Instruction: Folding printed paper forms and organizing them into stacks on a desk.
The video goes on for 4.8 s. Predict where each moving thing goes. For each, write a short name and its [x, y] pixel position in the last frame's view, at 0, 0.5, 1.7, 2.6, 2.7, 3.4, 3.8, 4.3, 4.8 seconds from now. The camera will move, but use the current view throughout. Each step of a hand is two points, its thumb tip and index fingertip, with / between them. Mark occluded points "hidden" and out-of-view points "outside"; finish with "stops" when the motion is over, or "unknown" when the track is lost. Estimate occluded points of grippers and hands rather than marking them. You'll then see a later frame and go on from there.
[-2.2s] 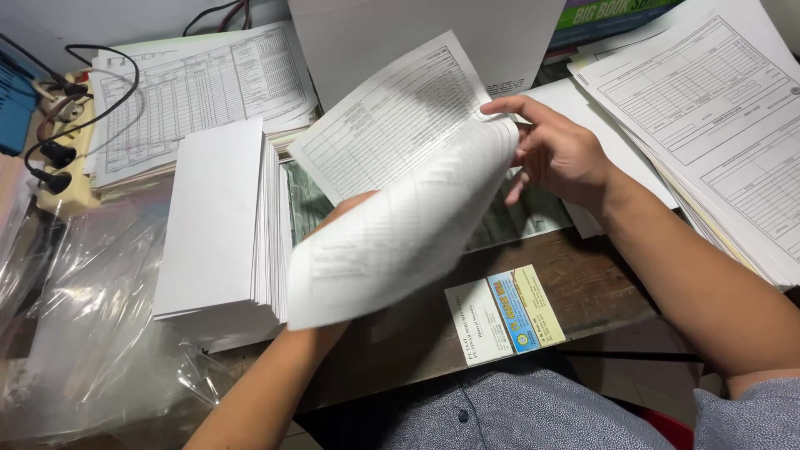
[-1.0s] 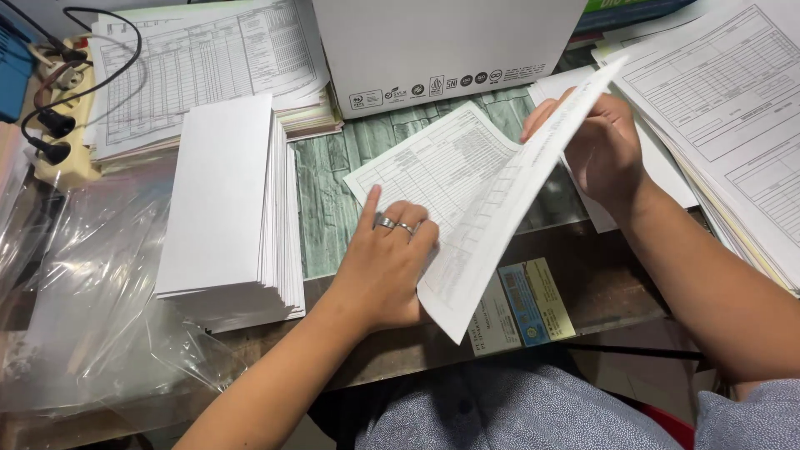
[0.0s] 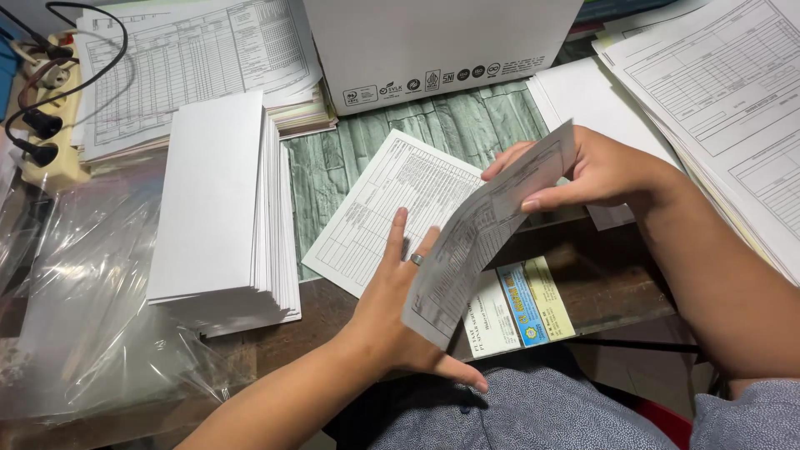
printed paper form: [450, 231] [460, 219] [482, 242] [486, 232] [486, 233] [485, 229] [483, 230] [488, 234] [484, 260]
left hand: [483, 395]/[468, 257] [511, 329]/[482, 279] [454, 246]/[405, 170] [454, 250]/[431, 193] [454, 250]/[429, 192] [455, 250]/[414, 184] [450, 246]/[399, 193] [427, 229]/[417, 207] [434, 224]/[436, 227]
right hand: [526, 209]/[494, 184] [495, 170]/[498, 151] [499, 177]/[499, 168] [492, 180]/[488, 152] [491, 178]/[492, 145] [492, 171]/[488, 142] [492, 167]/[487, 146] [503, 151]/[495, 157] [492, 167]/[487, 166]

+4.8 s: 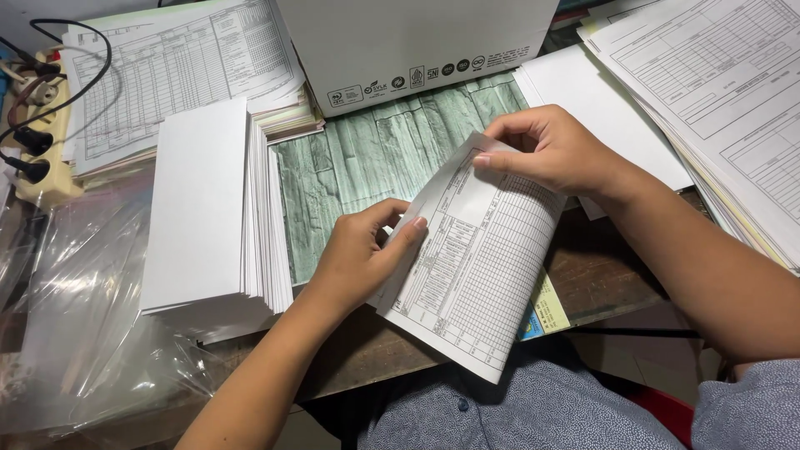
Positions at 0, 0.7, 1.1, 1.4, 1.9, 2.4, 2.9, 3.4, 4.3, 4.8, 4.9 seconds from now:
printed paper form: [472, 256] [486, 288] [488, 283] [488, 280] [488, 285] [487, 285] [485, 287] [479, 284] stops
left hand: [421, 222]/[424, 225] [445, 235]/[434, 258] [453, 250]/[428, 270] [450, 252]/[430, 279] [448, 253]/[427, 285] [450, 257]/[435, 286] [445, 257]/[430, 287] [441, 232]/[440, 227] [434, 231]/[431, 231] stops
right hand: [476, 163]/[472, 162] [462, 173]/[463, 183] [464, 158]/[464, 170] [465, 157]/[460, 171] [470, 158]/[467, 172] [469, 160]/[465, 176] [467, 162]/[465, 177] [466, 161]/[458, 172] stops

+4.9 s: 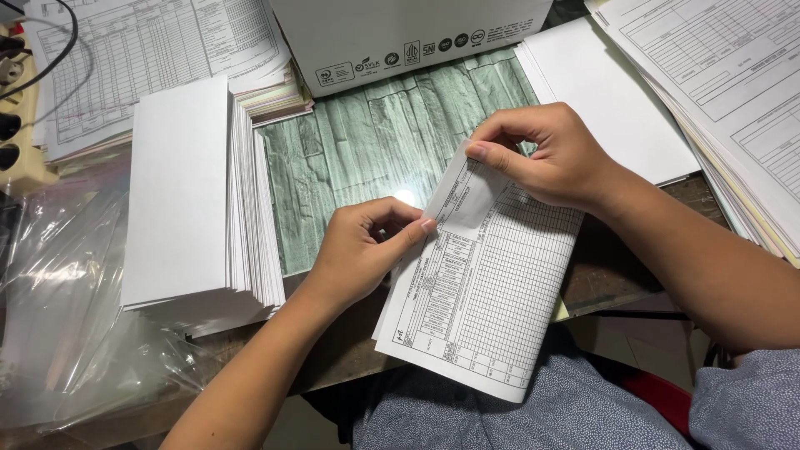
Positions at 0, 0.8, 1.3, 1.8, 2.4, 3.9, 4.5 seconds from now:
printed paper form: [479, 275] [499, 212] [496, 171] [494, 169] [496, 165] [495, 148] [505, 173]
left hand: [433, 221]/[431, 220] [427, 226]/[424, 225] [397, 196]/[398, 175] [389, 191]/[395, 176] [388, 189]/[395, 177] [368, 175]/[377, 167] [392, 205]/[389, 208]
right hand: [468, 145]/[460, 155] [510, 84]/[512, 93] [539, 44]/[537, 51] [542, 38]/[540, 52] [555, 32]/[552, 46] [571, 8]/[566, 29] [537, 40]/[536, 50]

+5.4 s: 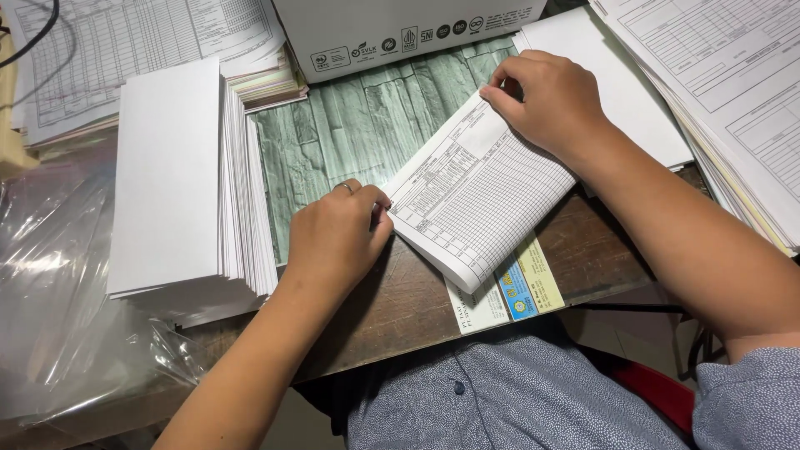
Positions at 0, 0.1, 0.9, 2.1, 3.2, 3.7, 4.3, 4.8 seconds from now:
printed paper form: [480, 191] [481, 190] [474, 190] [481, 190] [481, 186] [480, 182] [478, 183] [464, 199]
left hand: [383, 214]/[377, 211] [390, 215]/[374, 217] [419, 223]/[387, 216] [409, 235]/[422, 231] [569, 325]/[541, 218] [559, 338]/[537, 230] [557, 342]/[539, 230] [544, 345]/[528, 246]
right hand: [485, 89]/[500, 91] [485, 91]/[500, 88] [471, 139]/[491, 111] [539, 281]/[508, 200] [538, 285]/[511, 196] [537, 282]/[522, 183] [553, 258]/[546, 163] [538, 279]/[528, 190]

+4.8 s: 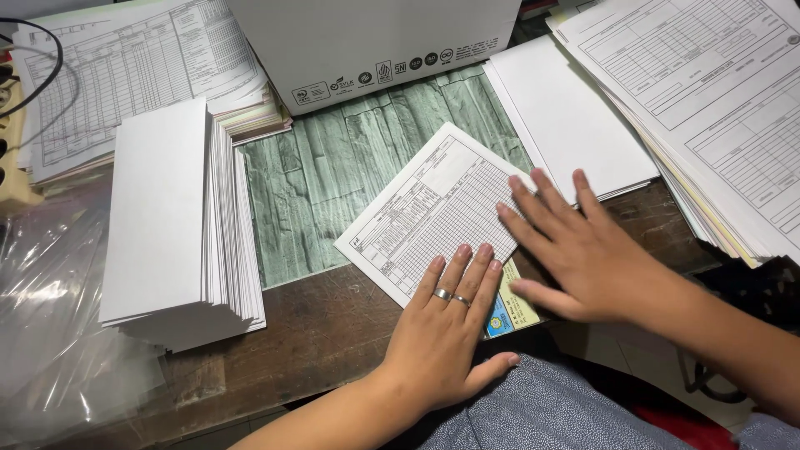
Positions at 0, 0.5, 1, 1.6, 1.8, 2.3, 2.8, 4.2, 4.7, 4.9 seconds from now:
printed paper form: [438, 219] [437, 220] [437, 219] [437, 222] [428, 214] [404, 216] [417, 219] [420, 216] [414, 224] [406, 201]
left hand: [519, 358]/[499, 262] [522, 356]/[496, 260] [533, 357]/[526, 259] [454, 374]/[472, 322] [443, 381]/[441, 314] [411, 245]/[383, 197] [417, 227]/[360, 156] [386, 207]/[364, 158] [357, 201]/[353, 188] [360, 210]/[358, 199]
right hand: [511, 294]/[496, 209] [517, 288]/[508, 198] [522, 288]/[508, 201] [519, 283]/[509, 199] [505, 294]/[500, 210] [467, 246]/[448, 192] [439, 173]/[435, 133] [455, 167]/[466, 150] [471, 156]/[454, 149] [461, 188]/[435, 165]

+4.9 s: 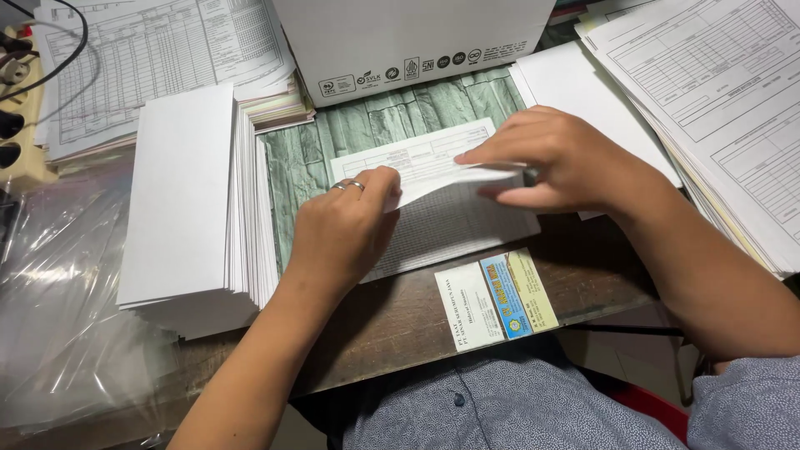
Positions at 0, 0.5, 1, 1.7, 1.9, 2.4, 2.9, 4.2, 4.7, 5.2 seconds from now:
printed paper form: [434, 200] [441, 204] [427, 180] [420, 171] [420, 169] [419, 168] [417, 168] [425, 169] stops
left hand: [386, 207]/[386, 196] [448, 276]/[448, 200] [424, 250]/[431, 186] [405, 239]/[413, 201] [406, 237]/[417, 184] [408, 232]/[407, 188] [411, 234]/[409, 191] [442, 249]/[430, 233] [467, 271]/[446, 224] [479, 285]/[448, 222]
right hand: [489, 190]/[466, 166] [479, 224]/[447, 174] [469, 223]/[440, 194] [478, 219]/[451, 210] [478, 220]/[452, 213] [485, 216]/[460, 218] [488, 214]/[465, 218] [530, 185]/[513, 203] [558, 231]/[515, 202] [557, 252]/[525, 198]

